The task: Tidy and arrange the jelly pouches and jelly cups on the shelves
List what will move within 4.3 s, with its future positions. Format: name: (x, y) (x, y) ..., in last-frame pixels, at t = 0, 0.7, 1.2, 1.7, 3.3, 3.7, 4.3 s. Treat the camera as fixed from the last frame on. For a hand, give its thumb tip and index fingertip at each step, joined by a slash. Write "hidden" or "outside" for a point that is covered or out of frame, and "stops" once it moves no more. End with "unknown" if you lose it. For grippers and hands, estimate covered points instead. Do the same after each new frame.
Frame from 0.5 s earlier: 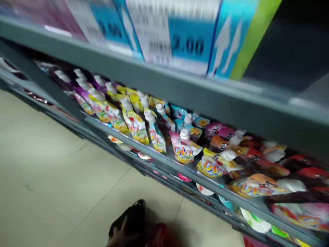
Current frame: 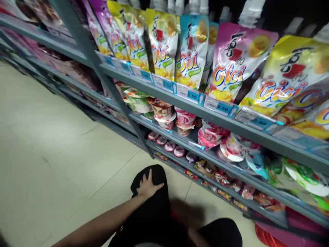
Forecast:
cardboard box of yellow jelly pouches: (206, 168) (206, 168) (206, 168) (206, 168) (204, 167) (204, 169) (198, 187)
left hand: (162, 183)/(150, 170) (165, 180)/(162, 169) (179, 181)/(176, 173) (149, 186)/(142, 175) (200, 164)/(196, 163) (197, 168)/(195, 164) (180, 199)/(185, 192)

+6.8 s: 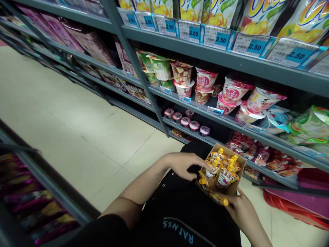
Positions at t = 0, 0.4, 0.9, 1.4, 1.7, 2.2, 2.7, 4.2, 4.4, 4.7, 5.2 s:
cardboard box of yellow jelly pouches: (221, 174) (220, 174) (219, 173) (220, 173) (222, 179) (216, 180) (216, 179) (218, 178) (217, 178) (219, 176) (218, 176)
left hand: (197, 186)/(215, 180) (214, 169)/(218, 159) (207, 173)/(212, 167) (202, 178)/(209, 156) (198, 181)/(202, 167) (194, 184)/(198, 168) (194, 183)/(197, 169) (194, 184)/(199, 168) stops
right hand: (226, 202)/(214, 194) (224, 199)/(212, 194) (228, 186)/(228, 187) (225, 183)/(227, 188) (228, 188)/(230, 194) (226, 169)/(223, 166) (214, 163)/(211, 165) (210, 169)/(209, 171) (209, 173)/(208, 166) (205, 187)/(203, 180) (205, 177)/(204, 173)

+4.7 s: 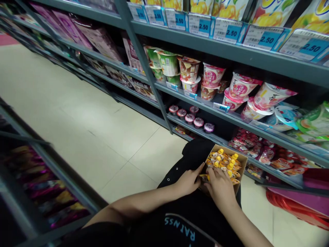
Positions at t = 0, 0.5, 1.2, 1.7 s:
right hand: (210, 181)/(208, 174) (210, 172)/(209, 168) (217, 183)/(214, 179) (207, 184)/(206, 177)

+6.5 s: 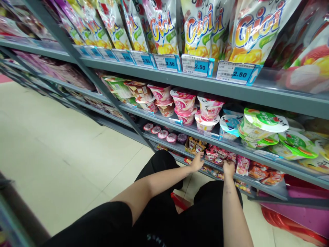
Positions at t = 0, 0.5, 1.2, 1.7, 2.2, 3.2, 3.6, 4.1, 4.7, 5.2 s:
cardboard box of pink jelly pouches: (216, 156) (216, 157) (216, 161) (209, 213) (209, 227) (200, 235) (193, 246) (197, 239) (197, 234) (190, 231)

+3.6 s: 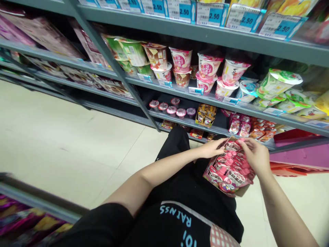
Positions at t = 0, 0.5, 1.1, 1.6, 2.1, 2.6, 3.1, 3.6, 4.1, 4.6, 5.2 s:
cardboard box of pink jelly pouches: (230, 169) (231, 166) (230, 164) (229, 160) (228, 164) (233, 164) (231, 163) (230, 162) (231, 161) stops
left hand: (225, 150)/(230, 140) (230, 144)/(225, 141) (227, 142)/(223, 140) (231, 138)/(223, 135) (231, 146)/(229, 149) (238, 147)/(242, 150) (230, 152)/(229, 152) (230, 150)/(232, 152) (234, 149)/(233, 146) (232, 154)/(232, 157) (226, 153)/(228, 150)
right hand: (240, 141)/(241, 141) (257, 151)/(259, 150) (249, 152)/(243, 148) (244, 154)/(245, 146) (241, 156)/(242, 149) (250, 161)/(250, 157) (245, 161)/(238, 156) (243, 160)/(237, 156) (245, 158)/(241, 156) (243, 158)/(240, 155) (236, 167)/(236, 165)

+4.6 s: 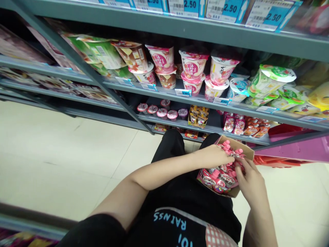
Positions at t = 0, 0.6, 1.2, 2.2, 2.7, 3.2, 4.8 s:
cardboard box of pink jelly pouches: (224, 168) (224, 167) (227, 166) (229, 166) (229, 166) (229, 154) (215, 123)
left hand: (226, 160)/(226, 162) (219, 162)/(221, 157) (212, 167)/(218, 160) (215, 165)/(215, 157) (213, 170)/(211, 156) (209, 166)/(211, 146) (206, 125)/(207, 122)
right hand: (238, 164)/(234, 159) (230, 174)/(231, 172) (237, 183)/(236, 180) (243, 175)/(248, 170) (226, 177)/(271, 169) (232, 171)/(234, 162) (220, 124)/(220, 122)

